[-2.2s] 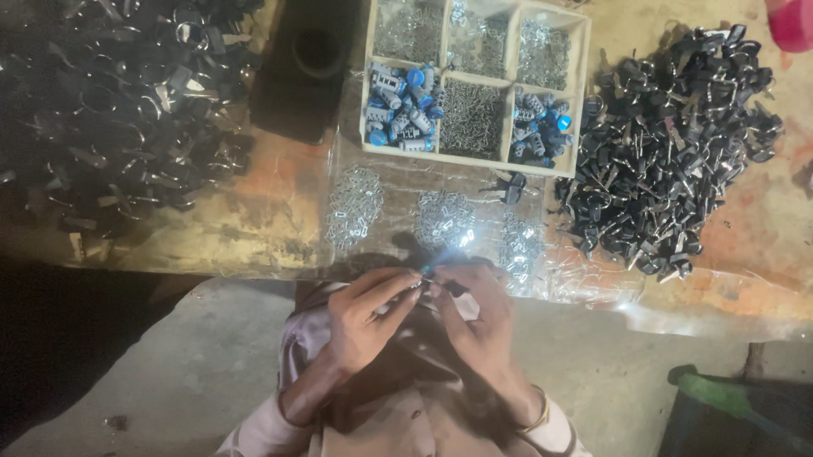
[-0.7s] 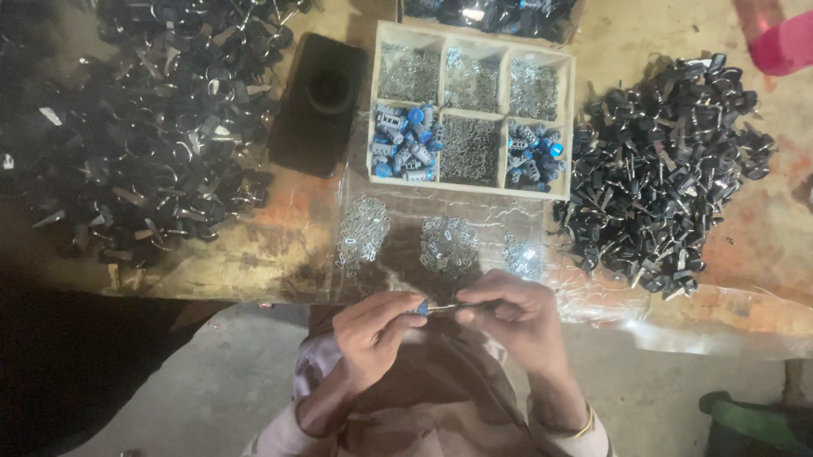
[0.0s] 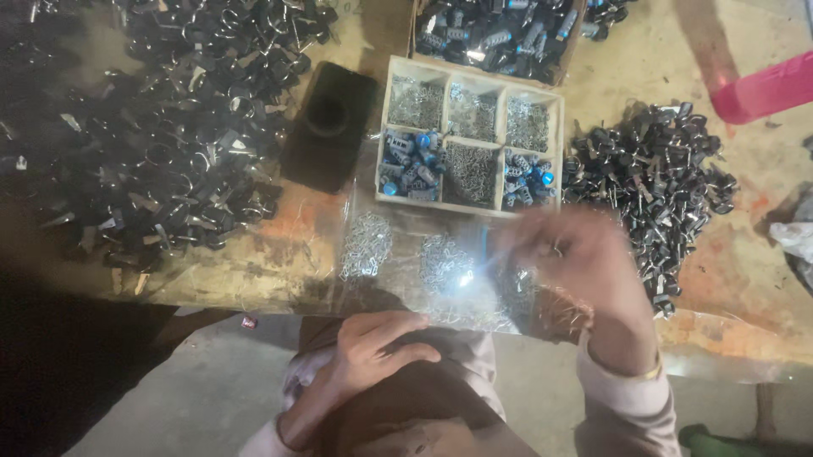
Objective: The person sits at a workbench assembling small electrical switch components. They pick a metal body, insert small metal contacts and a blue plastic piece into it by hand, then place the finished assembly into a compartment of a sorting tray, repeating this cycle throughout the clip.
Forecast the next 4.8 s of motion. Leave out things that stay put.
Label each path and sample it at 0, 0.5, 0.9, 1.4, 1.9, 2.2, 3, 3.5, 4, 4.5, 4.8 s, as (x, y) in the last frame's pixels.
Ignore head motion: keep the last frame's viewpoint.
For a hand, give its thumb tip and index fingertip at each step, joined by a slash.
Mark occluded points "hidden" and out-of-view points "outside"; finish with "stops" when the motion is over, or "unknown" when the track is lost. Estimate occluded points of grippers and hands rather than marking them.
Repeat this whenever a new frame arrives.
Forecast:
grey lock cylinder with blue cap: hidden hidden hidden hidden hidden (476, 185) (461, 181) (455, 190) (452, 198) (455, 201) (461, 195)
left hand: (433, 355)/(419, 322) (442, 361)/(433, 326) (432, 306)/(436, 283) (482, 206)/(492, 196) (512, 186)/(518, 175) (482, 198)/(482, 181) (454, 196)/(459, 170) (447, 208)/(450, 183) (447, 213)/(447, 187) (453, 214)/(450, 191) (454, 212)/(451, 189)
right hand: (516, 252)/(500, 237) (596, 254)/(605, 229) (593, 261)/(596, 248) (626, 251)/(629, 254) (505, 252)/(520, 236) (494, 248)/(505, 230) (481, 195)/(487, 186) (476, 192)/(479, 183) (474, 204)/(465, 192) (470, 204)/(464, 191) (483, 197)/(477, 182)

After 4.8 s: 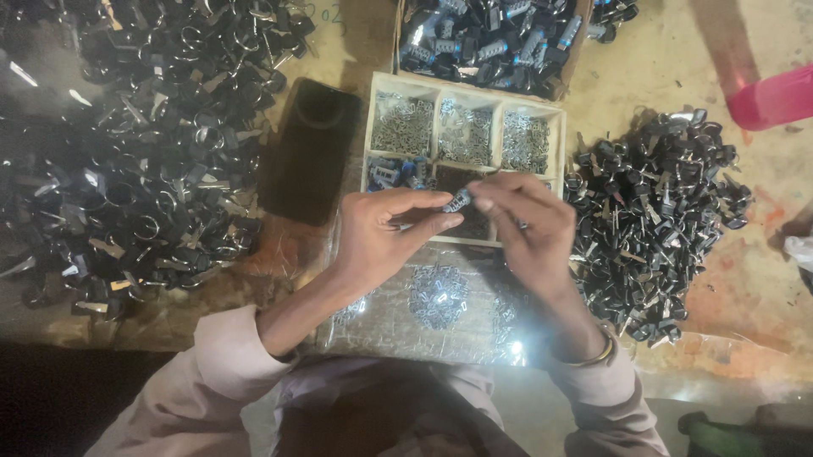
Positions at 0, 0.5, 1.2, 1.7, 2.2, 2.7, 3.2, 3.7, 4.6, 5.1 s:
black-headed key: hidden hidden hidden hidden (539, 184) (566, 180) (558, 178) (540, 184) stops
right hand: (480, 201)/(474, 186) (470, 209)/(463, 205) (469, 211)/(466, 196) (482, 198)/(483, 177) (472, 214)/(471, 199) (480, 197)/(483, 184) (478, 199)/(478, 187) (472, 216)/(477, 204) (464, 212)/(464, 201) (472, 211)/(473, 200)

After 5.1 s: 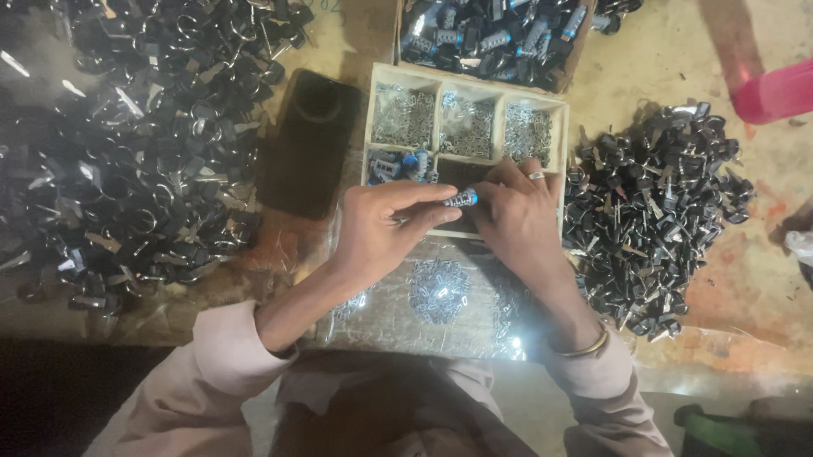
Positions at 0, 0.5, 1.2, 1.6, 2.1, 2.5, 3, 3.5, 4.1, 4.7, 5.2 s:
grey lock cylinder with blue cap: (461, 199) (459, 200) (459, 203) (461, 204) (458, 206) (456, 206) (456, 205) (461, 204) (457, 210) (453, 196) (383, 306)
black-headed key: (535, 176) hidden hidden hidden hidden hidden hidden hidden hidden (535, 283) hidden
left hand: (451, 213)/(452, 188) (449, 212)/(453, 187) (449, 214)/(449, 190) (449, 215)/(448, 194) (448, 217)/(450, 202) (446, 217)/(449, 202) (447, 214)/(447, 201) (450, 215)/(449, 200) (451, 217)/(453, 202) (440, 206)/(437, 186) (373, 320)/(367, 295)
right hand: (472, 205)/(474, 194) (481, 191)/(483, 180) (477, 203)/(475, 190) (482, 211)/(479, 195) (477, 215)/(475, 197) (475, 219)/(472, 199) (473, 217)/(467, 195) (479, 204)/(476, 189) (471, 212)/(462, 194) (501, 282)/(517, 278) (439, 355)/(458, 316)

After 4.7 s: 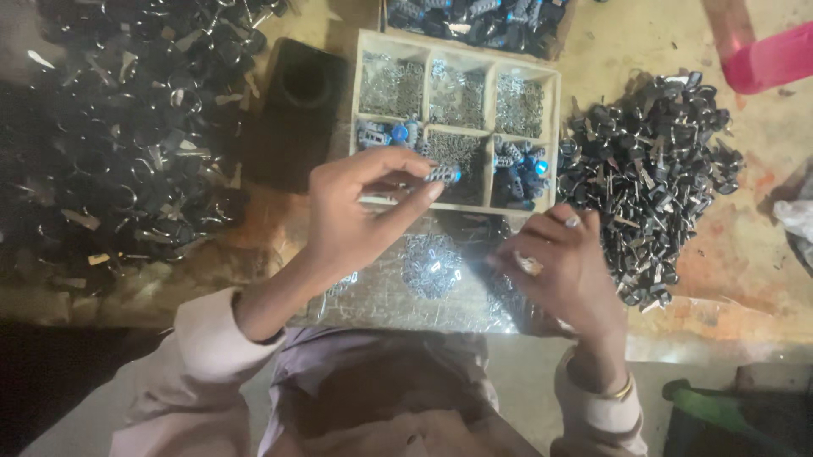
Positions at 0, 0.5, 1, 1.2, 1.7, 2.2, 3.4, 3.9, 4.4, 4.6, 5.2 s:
grey lock cylinder with blue cap: (443, 174) (375, 290) (398, 322) (398, 318) (410, 314) (412, 315) (408, 304) (347, 301) (398, 307) (407, 306) (401, 308)
left hand: (431, 185)/(428, 165) (365, 304)/(359, 278) (390, 335)/(385, 315) (393, 333)/(388, 314) (403, 328)/(399, 307) (403, 330)/(399, 314) (399, 321)/(396, 300) (346, 318)/(337, 299) (389, 324)/(385, 302) (399, 323)/(397, 302) (391, 325)/(387, 304)
right hand: (494, 263)/(510, 258) (434, 338)/(451, 298) (439, 334)/(459, 291) (447, 338)/(447, 311) (435, 328)/(437, 314) (459, 316)/(461, 295) (425, 317)/(438, 296) (375, 308)/(371, 269) (434, 316)/(430, 307) (430, 316)/(428, 305) (433, 316)/(436, 292)

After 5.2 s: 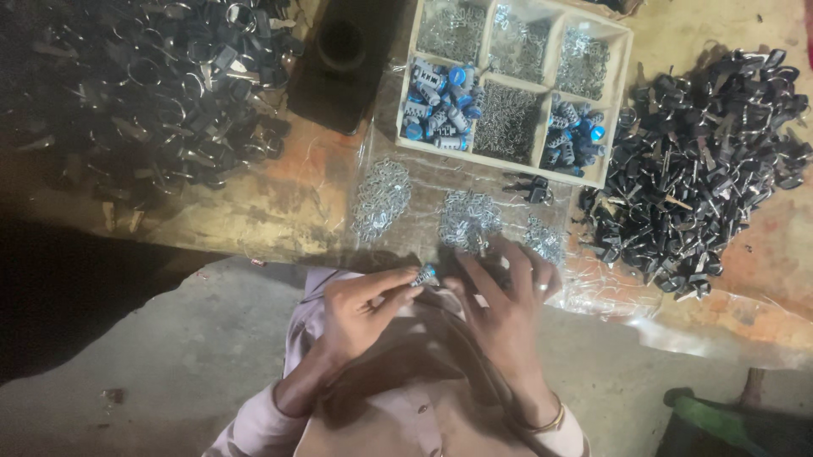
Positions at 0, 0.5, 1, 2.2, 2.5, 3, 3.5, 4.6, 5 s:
grey lock cylinder with blue cap: (424, 275) (416, 272) (417, 270) (374, 262) (419, 274) (426, 276) (425, 286) (420, 283) (426, 278)
left hand: (413, 291)/(412, 270) (406, 289)/(406, 266) (410, 287)/(407, 265) (368, 279)/(361, 259) (406, 290)/(405, 270) (411, 293)/(415, 273) (411, 301)/(412, 282) (409, 300)/(408, 278) (414, 293)/(413, 274)
right hand: (456, 287)/(463, 263) (471, 276)/(472, 268) (436, 285)/(432, 270) (412, 285)/(409, 270) (458, 283)/(459, 270) (438, 295)/(446, 284) (474, 301)/(493, 269) (470, 301)/(498, 270) (493, 317)/(482, 294)

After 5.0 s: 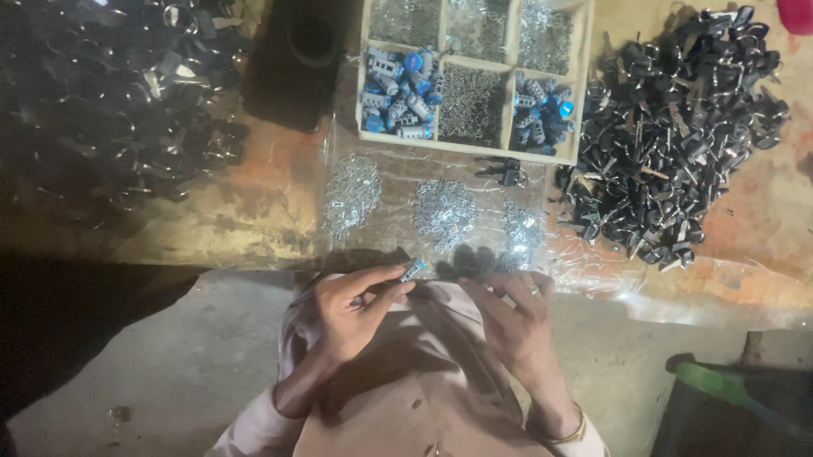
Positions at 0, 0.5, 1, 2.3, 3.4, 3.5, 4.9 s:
grey lock cylinder with blue cap: (413, 270) (416, 270) (421, 290) (423, 298) (418, 276) (414, 270) (496, 20)
black-headed key: hidden hidden hidden hidden (462, 274) (449, 271) (523, 20)
left hand: (402, 286)/(399, 267) (407, 285)/(402, 268) (413, 305)/(412, 284) (420, 304)/(370, 312) (405, 276)/(366, 286) (402, 274)/(364, 284) (408, 268)/(400, 249)
right hand: (483, 303)/(470, 282) (429, 284)/(435, 273) (433, 300)/(427, 274) (440, 318)/(434, 285) (472, 278)/(467, 266) (465, 282)/(455, 270) (508, 34)/(506, 20)

